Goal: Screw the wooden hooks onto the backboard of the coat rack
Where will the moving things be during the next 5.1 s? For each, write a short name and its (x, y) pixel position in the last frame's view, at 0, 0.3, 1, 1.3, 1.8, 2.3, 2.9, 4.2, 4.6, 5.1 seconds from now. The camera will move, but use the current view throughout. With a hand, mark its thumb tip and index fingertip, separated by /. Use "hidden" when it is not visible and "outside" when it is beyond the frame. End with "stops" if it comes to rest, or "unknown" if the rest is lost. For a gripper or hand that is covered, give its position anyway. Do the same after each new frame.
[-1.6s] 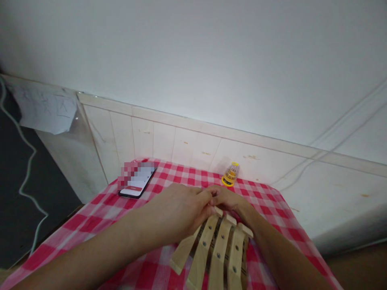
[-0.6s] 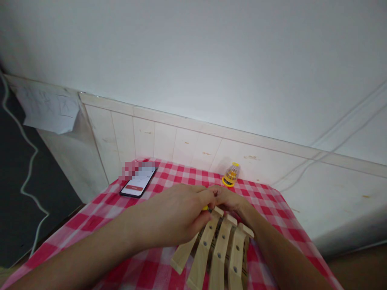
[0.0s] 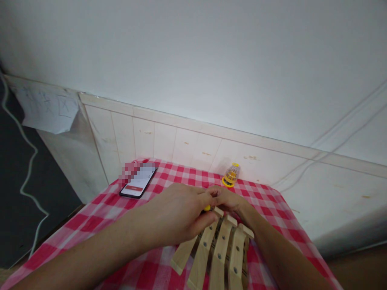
yellow and black screwdriver: (207, 209) (206, 213) (205, 212) (201, 208) (202, 195) (203, 198) (207, 199) (205, 198) (209, 199) (209, 199)
left hand: (213, 213)/(215, 211) (216, 218)/(212, 221) (212, 219)/(216, 219) (205, 213)/(209, 213) (208, 199)/(207, 199) (211, 204)/(205, 201) (212, 203)/(219, 199) (213, 202)/(211, 199) (210, 202)/(215, 202) (211, 204)/(216, 201)

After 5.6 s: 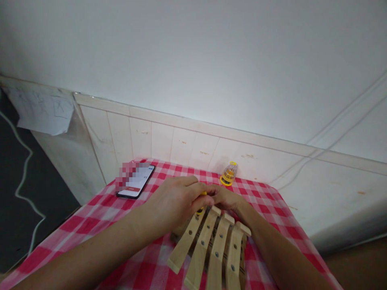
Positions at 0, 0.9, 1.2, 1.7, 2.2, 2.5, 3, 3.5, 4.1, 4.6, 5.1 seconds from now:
left hand: (210, 197)/(210, 194) (209, 200)/(212, 198) (208, 199)/(212, 203) (210, 198)/(214, 197) (211, 205)/(212, 201) (210, 203)/(210, 206) (208, 202)/(217, 205) (206, 200)/(215, 206) (210, 203)/(213, 204) (205, 198)/(216, 194) (204, 200)/(209, 207)

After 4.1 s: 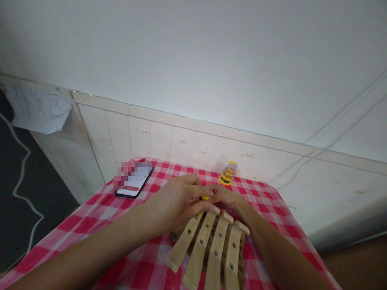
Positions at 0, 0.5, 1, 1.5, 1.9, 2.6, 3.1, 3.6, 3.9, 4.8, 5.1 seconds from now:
left hand: (209, 203)/(211, 203) (204, 197)/(215, 193) (203, 199)/(208, 206) (209, 203)/(215, 202) (213, 205)/(217, 205) (205, 201)/(215, 205) (209, 199)/(215, 194) (207, 198)/(213, 204) (208, 198)/(218, 198) (205, 196)/(214, 194) (204, 197)/(210, 202)

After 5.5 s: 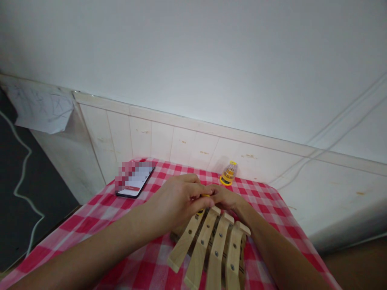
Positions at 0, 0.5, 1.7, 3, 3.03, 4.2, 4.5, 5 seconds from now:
left hand: (210, 200)/(214, 199) (209, 199)/(211, 201) (206, 196)/(204, 200) (209, 200)/(217, 196) (209, 200)/(217, 196) (208, 201)/(213, 196) (210, 202)/(216, 195) (210, 202)/(205, 198)

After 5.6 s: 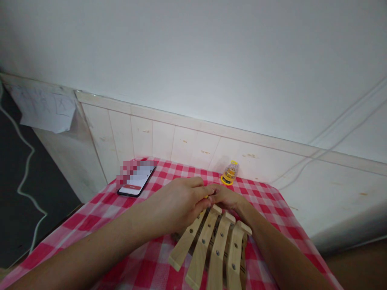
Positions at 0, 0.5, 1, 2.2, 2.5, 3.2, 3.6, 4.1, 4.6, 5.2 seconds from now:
yellow and black screwdriver: (206, 197) (205, 194) (205, 197) (197, 206) (199, 207) (199, 209) (194, 225) (197, 208) stops
left hand: (211, 200)/(213, 199) (212, 201)/(212, 194) (211, 200)/(212, 201) (206, 215)/(200, 215) (210, 222)/(201, 217) (201, 212)/(216, 227) (214, 212)/(208, 224) (211, 214)/(205, 232) (207, 208)/(214, 214) (201, 208)/(209, 210)

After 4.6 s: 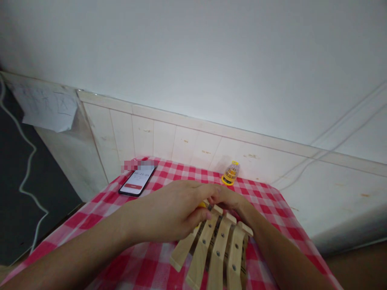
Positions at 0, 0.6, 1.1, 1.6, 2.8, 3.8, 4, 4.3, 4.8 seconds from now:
left hand: (208, 209)/(215, 215) (202, 208)/(211, 211) (209, 211)/(217, 215) (214, 209)/(215, 216) (205, 212)/(216, 217) (207, 220)/(214, 218) (209, 216)/(210, 212) (213, 220)/(210, 218) (208, 220)/(208, 220)

